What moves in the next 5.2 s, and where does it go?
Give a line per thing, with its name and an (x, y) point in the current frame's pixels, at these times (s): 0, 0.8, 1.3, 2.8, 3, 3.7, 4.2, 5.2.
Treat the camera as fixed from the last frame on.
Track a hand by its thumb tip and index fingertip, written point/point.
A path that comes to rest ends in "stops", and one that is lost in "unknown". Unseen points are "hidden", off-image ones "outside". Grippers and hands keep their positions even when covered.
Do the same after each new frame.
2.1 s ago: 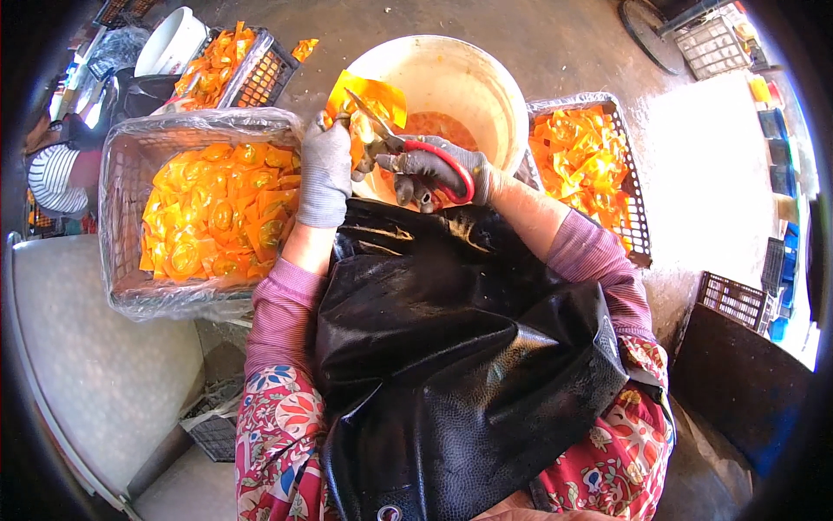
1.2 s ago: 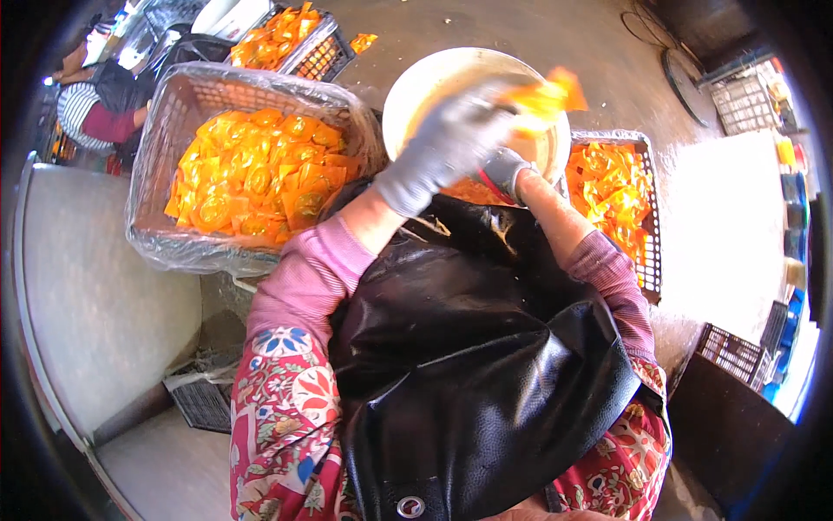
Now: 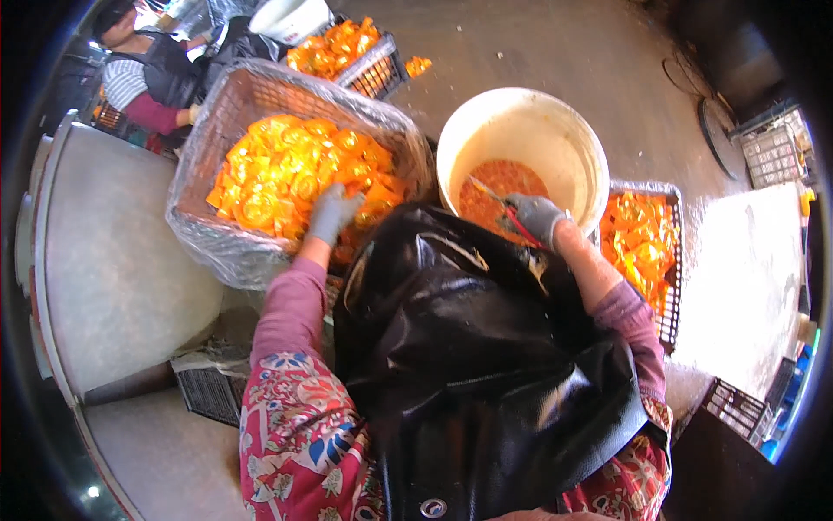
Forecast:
red-handled scissors: (508, 210) (518, 171) (533, 167) (676, 323) (665, 344) (653, 170) (632, 162) (619, 175)
orange food packet: hidden (493, 162) (502, 166) (510, 152) (529, 149) (600, 166) (606, 175) (592, 185)
black crate of empty orange wrappers: (634, 260) (634, 260) (634, 260) (628, 274) (624, 286) (654, 265) stops
beige plastic crate: hidden hidden hidden hidden hidden (271, 294) (271, 294) (332, 280)
left hand: (363, 191)/(349, 188) (484, 149)/(483, 157) (487, 156)/(488, 161) (500, 133)/(506, 139) (519, 131)/(526, 135) (588, 145)/(576, 147) (275, 135)/(291, 121) (278, 253)/(259, 250)
right hand: (503, 220)/(511, 206) (492, 177)/(492, 174) (502, 167)/(507, 156) (675, 329)/(679, 328) (665, 348)/(670, 347) (635, 180)/(636, 153) (608, 160)/(599, 149) (597, 169)/(589, 172)

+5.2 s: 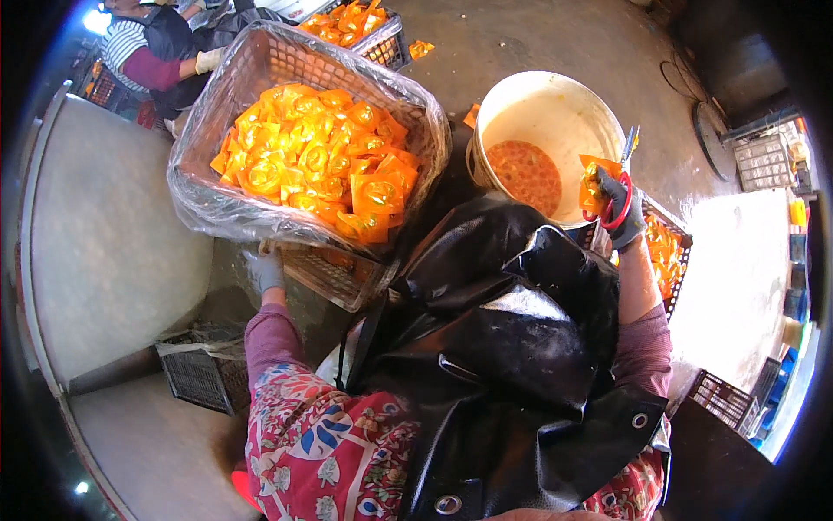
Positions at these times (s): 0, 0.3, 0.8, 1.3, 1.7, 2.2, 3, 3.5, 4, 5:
red-handled scissors: (623, 177) (626, 178) (631, 183) (659, 194) (643, 191) (594, 128) (586, 125) (543, 142) (513, 126) (521, 145)
orange food packet: (597, 185) (598, 185) (601, 191) (629, 188) (615, 188) (562, 142) (557, 112) (534, 110) (501, 97) (517, 112)
plastic-lined crate of orange packets: (310, 147) (315, 141) (328, 144) (335, 149) (333, 135) stops
beige plastic crate: (332, 271) (329, 269) (340, 264) (341, 267) (350, 254) stops
left hand: (276, 245)/(256, 242) (319, 270)/(320, 275) (352, 286)/(343, 285) (355, 279)/(349, 276) (348, 265)/(340, 259) (421, 141)/(421, 124) (547, 110)/(558, 115) (525, 93)/(532, 88) (495, 84)/(503, 82) (512, 97)/(511, 97)
right hand: (604, 171)/(595, 172) (605, 169)/(596, 172) (605, 172)/(596, 176) (638, 180)/(635, 174) (624, 178)/(627, 176) (574, 135)/(586, 104) (580, 134)/(593, 111) (621, 173)/(621, 149) (550, 375)/(548, 381) (561, 353)/(560, 358)

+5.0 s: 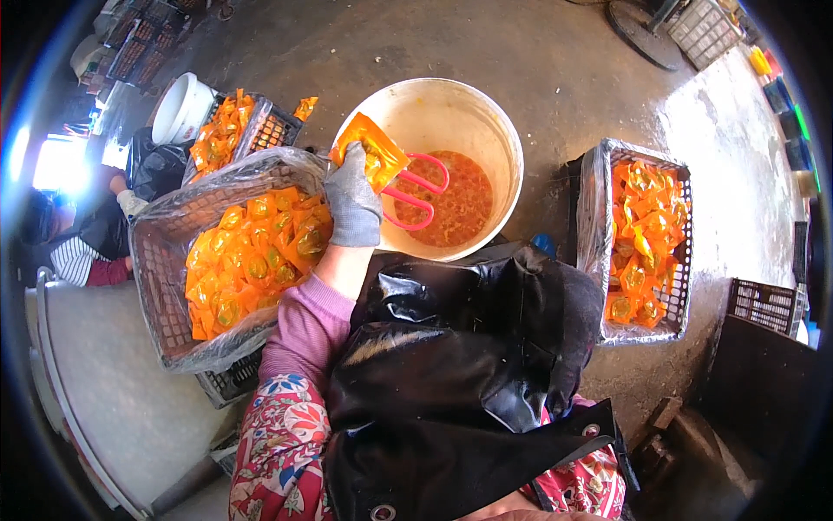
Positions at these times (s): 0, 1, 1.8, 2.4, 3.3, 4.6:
red-handled scissors: (392, 181) (392, 159) (403, 163) (405, 157) (500, 96) (494, 105)
orange food packet: (371, 151) (369, 118) (378, 137) (382, 129) (355, 126) (467, 116)
white plastic bucket: (428, 168) (428, 168) (457, 138) (429, 117) stops
beige plastic crate: (288, 351) (288, 351) (288, 351) (288, 351) (288, 351) (324, 338)
left hand: (354, 142)/(362, 138) (349, 112)/(354, 110) (366, 132)/(366, 126) (372, 120)/(371, 116) (349, 113)/(350, 103) (321, 330)/(298, 329)
right hand: (559, 345)/(560, 349) (595, 347)/(597, 349) (527, 144)/(530, 149) (463, 103)/(465, 81) (478, 102)/(471, 93) (473, 115)/(463, 106)

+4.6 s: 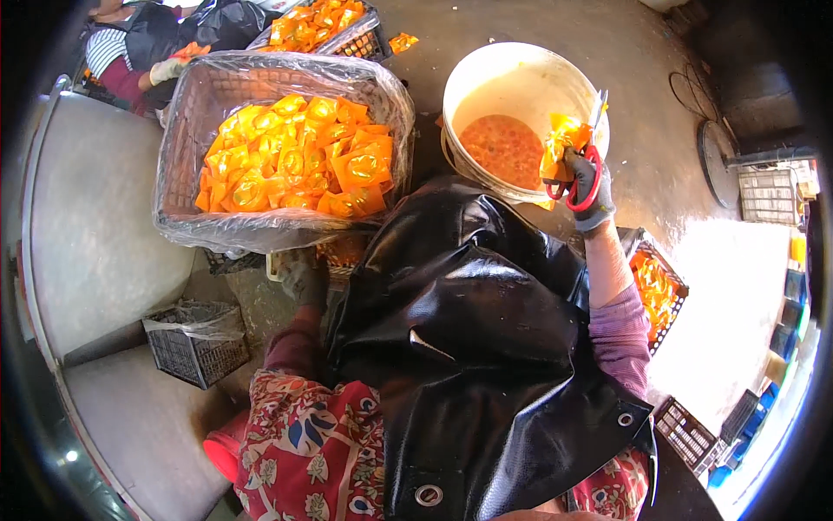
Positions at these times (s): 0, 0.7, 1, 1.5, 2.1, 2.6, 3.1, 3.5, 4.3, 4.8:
red-handled scissors: (588, 154) (586, 150) (580, 139) (568, 129) (543, 124) (547, 140) (527, 138) stops
orange food packet: (562, 147) (559, 145) (551, 133) (535, 124) (506, 115) (468, 80) (491, 82) (496, 81) (505, 89) (504, 107)
plastic-lined crate of orange packets: (284, 150) (278, 176) (274, 174) (291, 156) stops
beige plastic crate: (315, 260) (296, 295) (288, 295) hidden hidden hidden hidden hidden hidden hidden
left hand: (314, 251)/(293, 241) (341, 305)/(335, 295) (331, 306)/(326, 302) (438, 116)/(438, 106) (507, 105)/(507, 108) (447, 70)/(450, 70) (471, 73)/(469, 71) (472, 84)/(476, 92) (492, 104)/(493, 111) (489, 119)/(490, 123)
right hand: (569, 150)/(563, 137) (568, 146)/(560, 130) (559, 137)/(551, 124) (546, 131)/(546, 116) (524, 132)/(528, 112) (521, 136)/(520, 128) (508, 144)/(504, 135) (506, 132)/(503, 119) (507, 132)/(504, 122) (514, 144)/(510, 134)

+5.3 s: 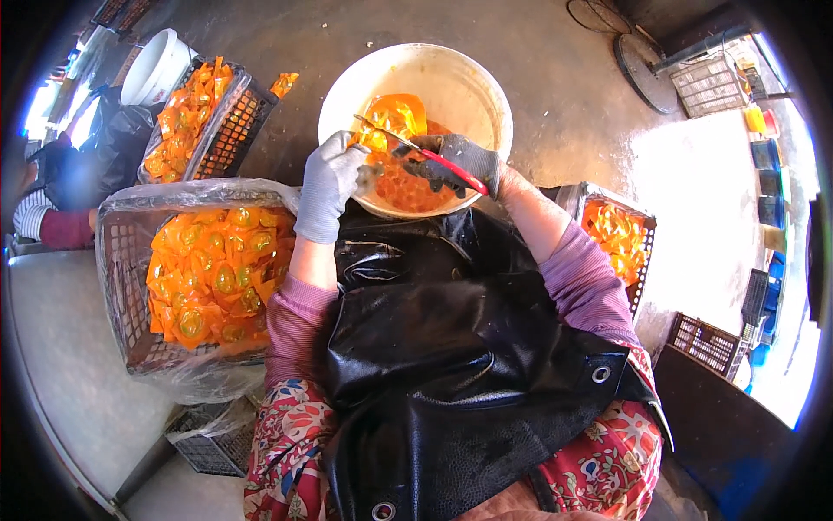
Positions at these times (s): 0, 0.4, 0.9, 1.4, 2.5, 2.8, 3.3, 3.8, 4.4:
red-handled scissors: (422, 151) (409, 156) (410, 150) (419, 153) (413, 152) (420, 151) (399, 145) (492, 115) (630, 290)
orange food packet: (392, 124) (384, 127) (382, 119) (348, 115) (342, 116) (349, 113) (382, 78) hidden hidden
black crate of empty orange wrappers: (605, 247) (605, 247) (605, 247) (605, 247) (605, 247) (605, 247) (605, 247) (605, 247) (578, 265)
left hand: (362, 148)/(366, 144) (361, 124)/(369, 128) (358, 116)/(366, 121) (341, 120)/(350, 128) (331, 121)/(351, 126) (331, 121)/(354, 122) (370, 82)/(386, 88) (595, 95)/(597, 93) (341, 99)/(357, 109)
right hand: (406, 171)/(401, 159) (395, 172)/(389, 158) (405, 164)/(397, 170) (412, 172)/(411, 152) (403, 171)/(398, 147) (416, 167)/(411, 152) (408, 157)/(401, 150) (495, 117)/(494, 100) (633, 292)/(632, 294)

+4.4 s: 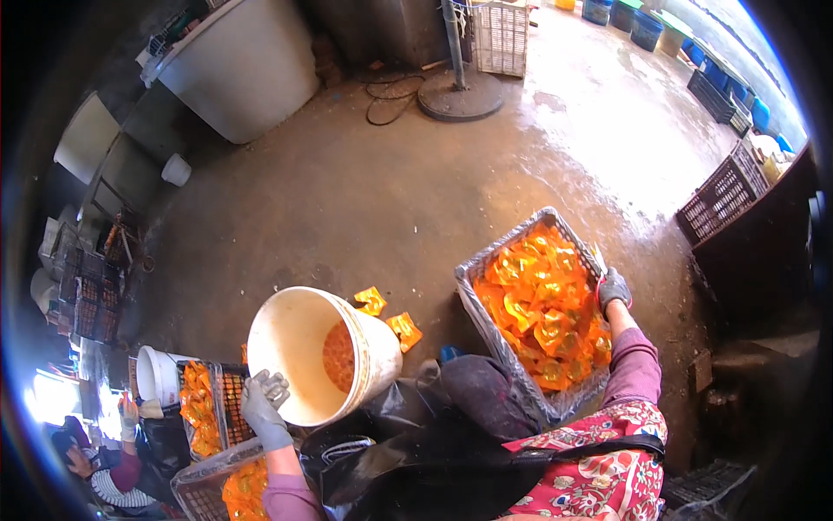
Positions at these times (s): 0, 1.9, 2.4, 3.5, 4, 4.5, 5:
red-handled scissors: (600, 276) (235, 463) (235, 458) (218, 464) (226, 447) (260, 394) (271, 354)
black crate of empty orange wrappers: (540, 310) (465, 278) (441, 283) stops
left hand: (250, 378)/(266, 375) (218, 453)/(222, 443) (212, 454)/(227, 439) (192, 459)/(197, 442) (189, 443)/(198, 414) (225, 398)/(228, 383) (253, 510)/outside
right hand: (603, 275)/(607, 275) (515, 356)/(519, 344) (486, 412)/(488, 418) (519, 381)/(522, 388) (306, 361)/(279, 329) (274, 396)/(260, 375) (265, 370)/(269, 357)

